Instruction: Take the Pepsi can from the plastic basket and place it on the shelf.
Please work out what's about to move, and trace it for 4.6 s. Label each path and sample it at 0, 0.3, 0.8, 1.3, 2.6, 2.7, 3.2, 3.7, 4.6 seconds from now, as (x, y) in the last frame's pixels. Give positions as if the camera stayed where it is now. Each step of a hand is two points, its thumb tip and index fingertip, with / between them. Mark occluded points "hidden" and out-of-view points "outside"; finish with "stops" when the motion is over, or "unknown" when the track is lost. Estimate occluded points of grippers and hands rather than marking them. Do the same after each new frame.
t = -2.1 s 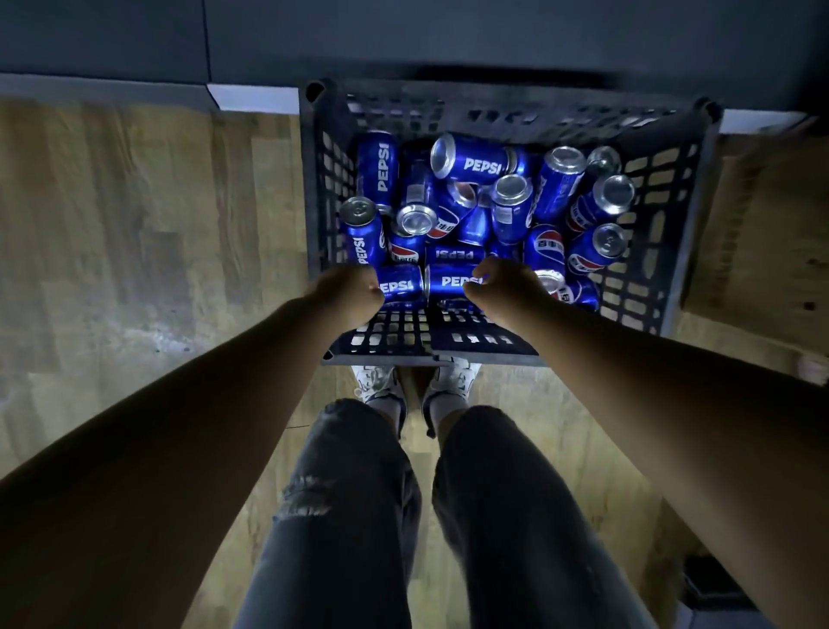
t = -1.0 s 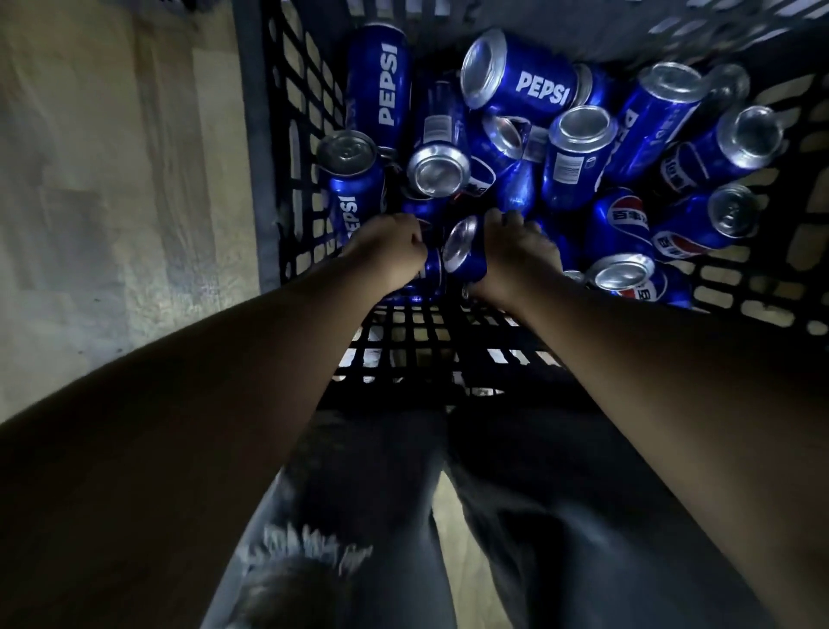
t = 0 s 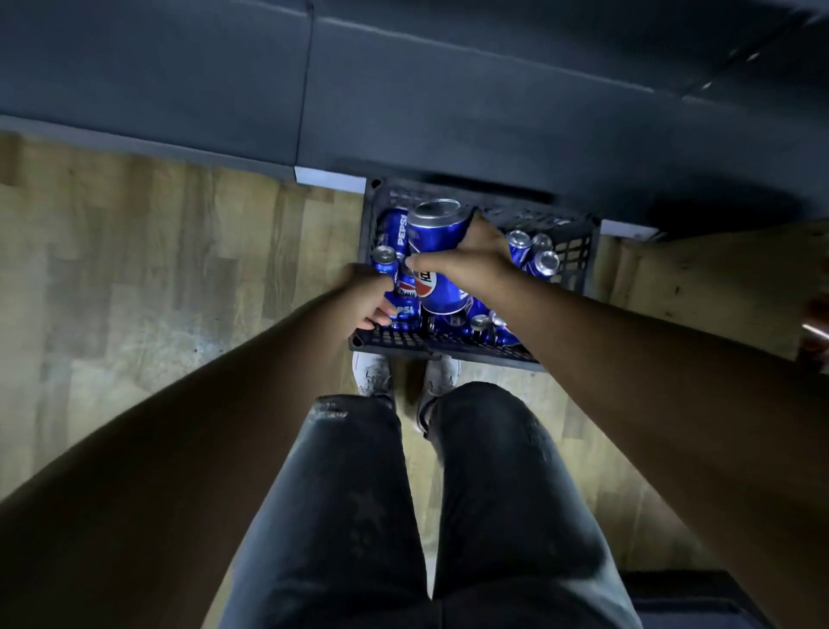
blue Pepsi can: (439, 257) (457, 197) outside hidden hidden hidden hidden hidden hidden
left hand: (389, 282)/(390, 291) (408, 220)/(418, 263) outside/(640, 80) unknown
right hand: (403, 259)/(438, 227) (411, 216)/(459, 147) (579, 22)/outside unknown

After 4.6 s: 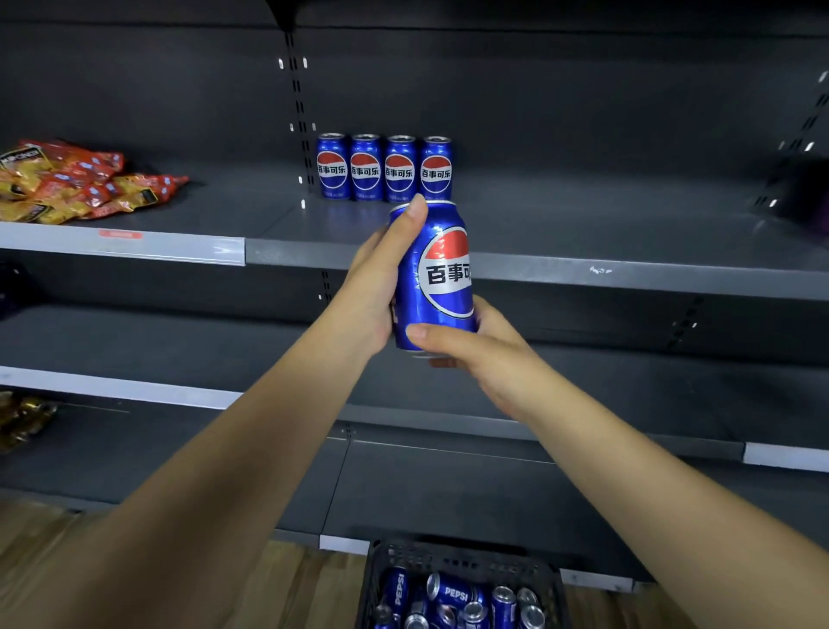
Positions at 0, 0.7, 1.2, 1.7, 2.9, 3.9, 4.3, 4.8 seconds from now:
blue Pepsi can: (433, 279) (469, 258) (468, 205) (460, 193) (471, 173) stops
left hand: (435, 201)/(445, 223) (466, 178)/(475, 209) (434, 219)/(441, 217) (426, 200)/(433, 203) (436, 195)/(443, 194) (451, 195)/(460, 194) (475, 223)/(479, 224) (490, 301)/(490, 298)
right hand: (401, 343)/(406, 307) (445, 310)/(457, 265) (444, 245)/(472, 205) (440, 222)/(466, 198) (460, 199)/(482, 202) (469, 202)/(480, 198) (509, 230)/(518, 219) (527, 298)/(531, 286)

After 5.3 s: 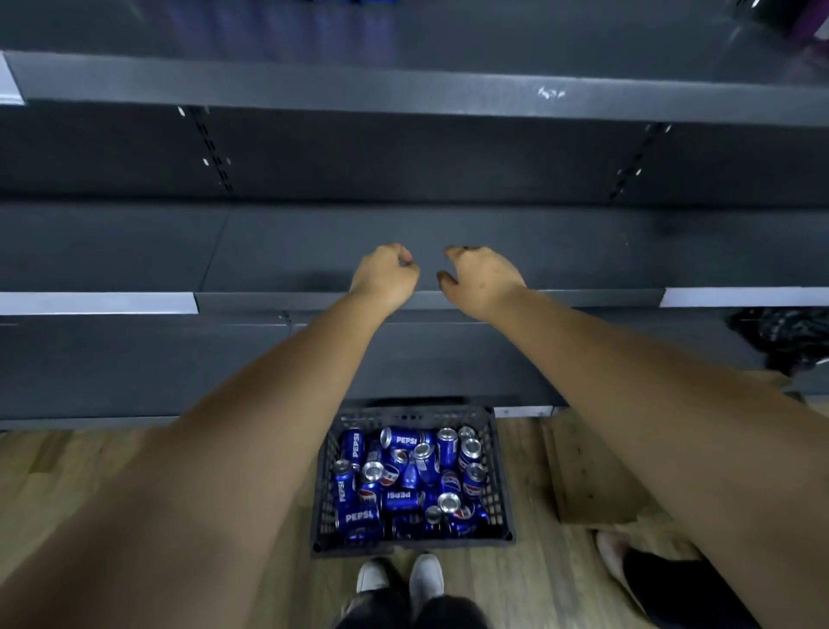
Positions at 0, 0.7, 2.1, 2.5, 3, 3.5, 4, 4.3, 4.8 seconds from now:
blue Pepsi can: (449, 492) (449, 492) (449, 492) (448, 486) (444, 496) (449, 471) (454, 411) (450, 368) (461, 219)
left hand: (407, 259)/(410, 255) (452, 339)/(450, 341) (417, 503)/(418, 511) (415, 516)/(413, 523) unknown
right hand: (442, 265)/(449, 254) (506, 344)/(507, 339) (450, 504)/(453, 481) (431, 505)/(456, 480) (427, 493)/(455, 479) (431, 465)/(457, 453) (431, 405)/(459, 405) (429, 362)/(455, 354) (447, 213)/(478, 203)

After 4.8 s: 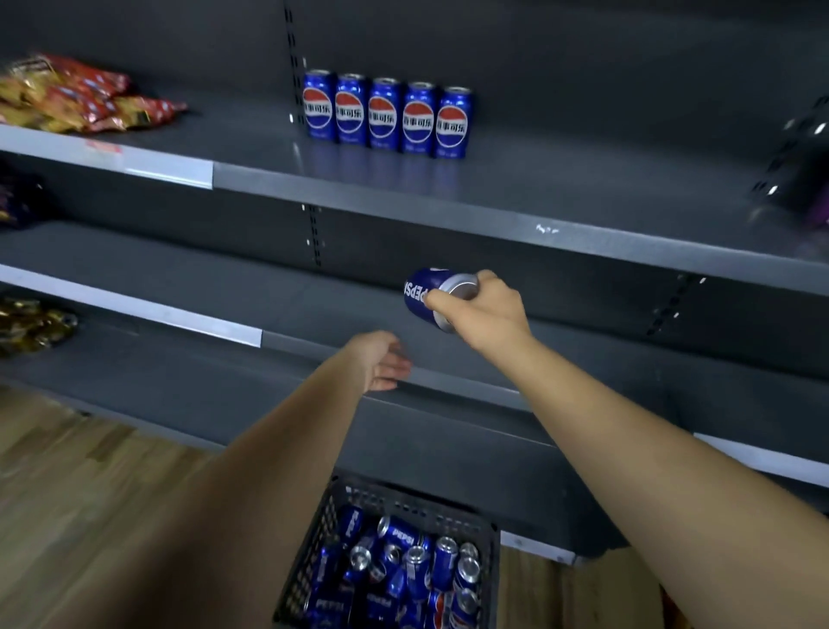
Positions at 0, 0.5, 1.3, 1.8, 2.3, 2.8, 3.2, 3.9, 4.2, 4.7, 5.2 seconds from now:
blue Pepsi can: (439, 297) (463, 228) (435, 274) (460, 233) (503, 165) (499, 144) (499, 141) (490, 128) stops
left hand: (398, 340)/(409, 349) (427, 182)/(464, 225) (424, 228)/(448, 245) (462, 179)/(479, 199) (430, 156)/(441, 154) (453, 162)/(462, 165) (440, 158)/(448, 162) (437, 158)/(442, 162) (437, 159)/(443, 161) (440, 160)/(446, 164) (470, 129)/(479, 135)
right hand: (426, 289)/(458, 290) (431, 270)/(489, 213) (414, 310)/(452, 275) (428, 276)/(459, 239) (474, 207)/(513, 164) (470, 182)/(506, 153) (474, 174)/(502, 152) (473, 154)/(502, 157) (472, 154)/(503, 162) (470, 157)/(502, 167) (475, 140)/(502, 156)

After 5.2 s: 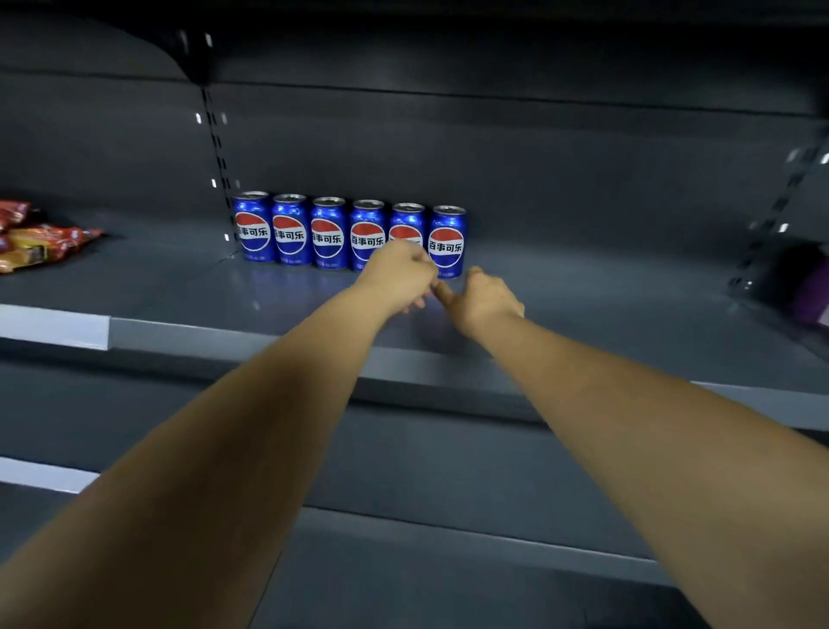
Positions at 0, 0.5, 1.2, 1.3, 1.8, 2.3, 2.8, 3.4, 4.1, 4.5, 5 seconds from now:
left hand: (425, 269)/(437, 278) (424, 364)/(436, 376) (399, 598)/(406, 615) outside outside outside outside outside outside outside unknown
right hand: (433, 276)/(466, 285) (434, 370)/(471, 375) outside/(464, 623) outside outside outside outside outside outside outside unknown

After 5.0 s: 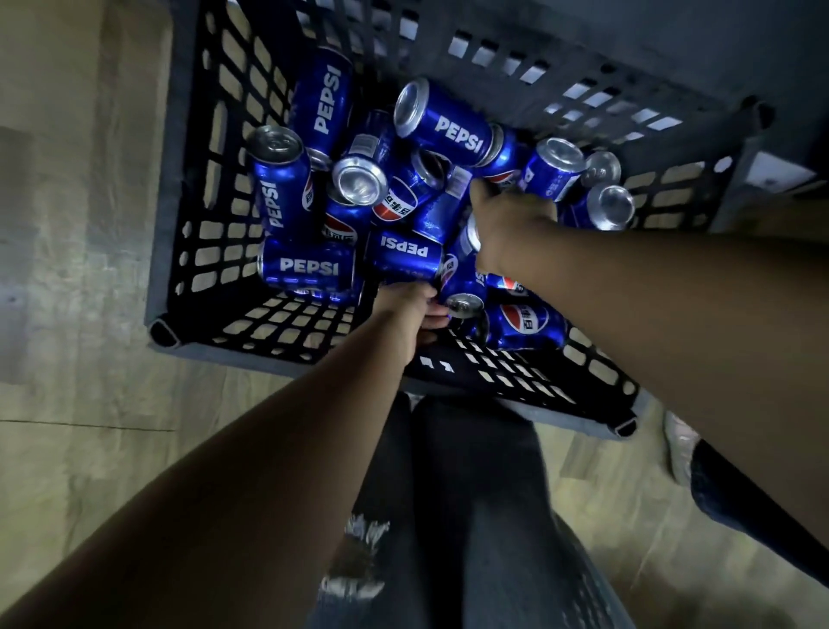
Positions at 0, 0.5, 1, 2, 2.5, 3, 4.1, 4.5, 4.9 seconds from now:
blue Pepsi can: (498, 213) (551, 221) hidden hidden hidden hidden hidden hidden hidden

